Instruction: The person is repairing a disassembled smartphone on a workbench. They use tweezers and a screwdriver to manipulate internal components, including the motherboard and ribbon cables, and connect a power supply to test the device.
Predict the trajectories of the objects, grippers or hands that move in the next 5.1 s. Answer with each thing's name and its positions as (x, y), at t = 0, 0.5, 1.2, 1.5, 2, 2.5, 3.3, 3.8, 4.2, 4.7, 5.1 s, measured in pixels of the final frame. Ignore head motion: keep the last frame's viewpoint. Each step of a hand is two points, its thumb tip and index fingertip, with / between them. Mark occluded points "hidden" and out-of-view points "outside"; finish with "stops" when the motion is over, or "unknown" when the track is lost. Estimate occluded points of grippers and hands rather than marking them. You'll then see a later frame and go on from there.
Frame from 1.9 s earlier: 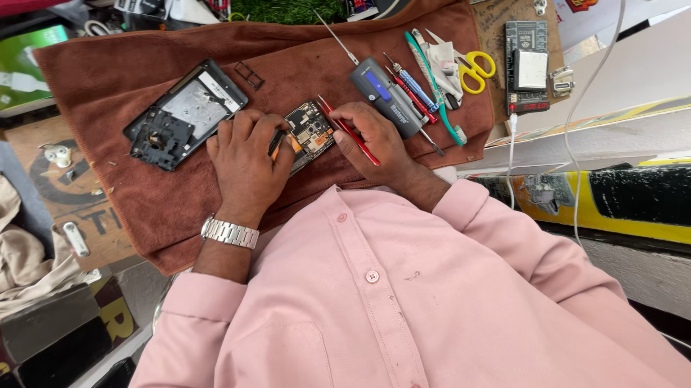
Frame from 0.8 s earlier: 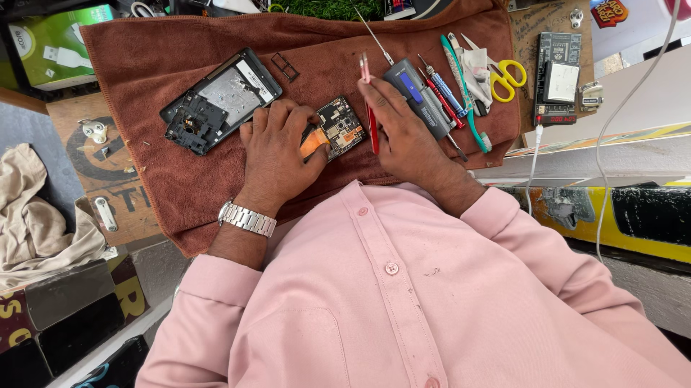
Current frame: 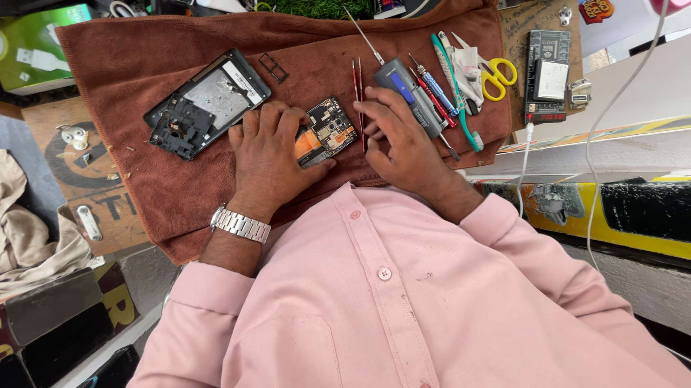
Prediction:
grey precision screwdriver: hidden hidden hidden hidden hidden hidden hidden hidden (436, 108) (424, 75) (380, 82)
right hand: (377, 141)/(360, 107) (455, 123)/(450, 101) (441, 137)/(447, 127) (435, 138)/(426, 117) (380, 134)/(382, 115) (380, 135)/(383, 116) (448, 108)/(449, 99) (442, 131)/(451, 123) (452, 130)/(461, 125) (420, 83)/(436, 49) (369, 95)/(401, 47)

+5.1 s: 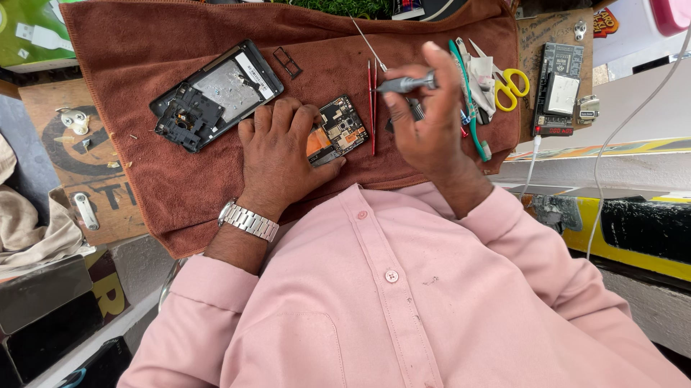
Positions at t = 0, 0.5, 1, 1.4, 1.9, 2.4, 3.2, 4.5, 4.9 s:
grey precision screwdriver: (403, 84) (367, 95) (361, 96) (352, 96) (353, 91) (346, 100) (354, 122) (448, 71) (443, 74)
left hand: (338, 164)/(316, 117) (335, 164)/(310, 118) (336, 164)/(310, 116) (334, 166)/(308, 114) (332, 167)/(308, 113) (333, 168)/(308, 112) (331, 144)/(323, 134) (253, 95)/(237, 95) (251, 96)/(240, 91)
right hand: (389, 96)/(428, 50) (359, 106)/(379, 58) (345, 92)/(351, 74) (348, 95)/(353, 74) (347, 99)/(358, 73) (365, 106)/(362, 79) (379, 135)/(375, 109) (452, 82)/(460, 78) (449, 91)/(448, 82)

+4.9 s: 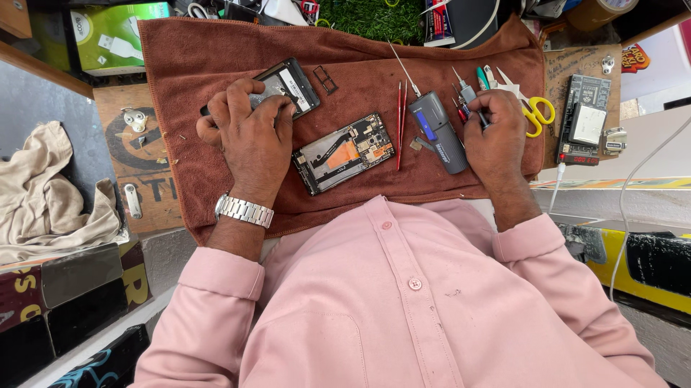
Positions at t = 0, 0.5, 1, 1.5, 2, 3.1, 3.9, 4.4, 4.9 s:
red tweezers: (401, 125) (401, 125) (401, 125) (401, 125) (401, 125) hidden (617, 139) (598, 194) (600, 170)
opened smartphone with exposed motherboard: (343, 153) (343, 153) (343, 153) (355, 151) (347, 150) (396, 141) (418, 151) (424, 149) (433, 148)
left hand: (292, 110)/(283, 105) (269, 101)/(265, 90) (274, 112)/(274, 123) (369, 181)/(347, 128) (361, 176)/(331, 118) (419, 134)/(399, 89) (443, 152)/(417, 102) (446, 154)/(419, 112) (452, 153)/(423, 106)
right hand: (476, 115)/(476, 107) (477, 109)/(480, 102) (480, 108)/(483, 100) (466, 127)/(468, 115) (457, 131)/(462, 119) (420, 159)/(421, 144) (559, 154)/(591, 119) (511, 170)/(566, 158) (518, 164)/(562, 142)

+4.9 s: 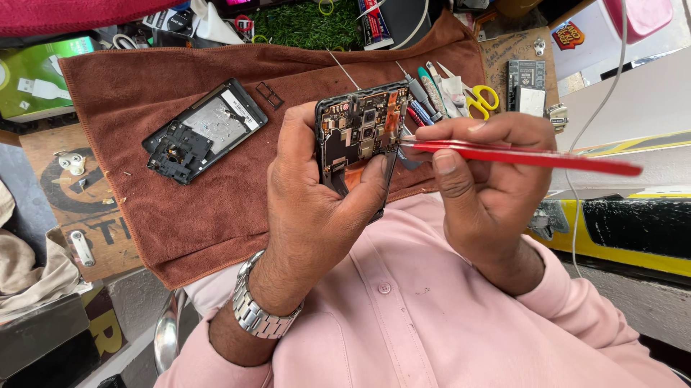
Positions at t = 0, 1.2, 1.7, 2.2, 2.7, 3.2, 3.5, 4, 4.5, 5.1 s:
red tweezers: (518, 156) (494, 182) (515, 163) (505, 145) (501, 142) (492, 134) (502, 130) (474, 134) (541, 110) (555, 119)
opened smartphone with exposed motherboard: (360, 154) (360, 147) (358, 161) (358, 164) (360, 157) (359, 167) (360, 168) (359, 168) (364, 173) (379, 182)
left hand: (383, 156)/(346, 113) (381, 149)/(346, 107) (386, 157)/(349, 111) (387, 162)/(351, 116) (388, 158)/(347, 118) (386, 162)/(351, 115) (388, 161)/(351, 115) (371, 152)/(350, 117) (358, 151)/(355, 115) (392, 179)/(374, 126)
right hand: (447, 159)/(483, 132) (431, 167)/(463, 146) (454, 162)/(484, 143) (464, 153)/(478, 136) (461, 148)/(472, 134) (469, 143)/(474, 127) (475, 136)/(480, 125) (434, 154)/(439, 134) (507, 109)/(518, 98) (500, 125)/(525, 98)

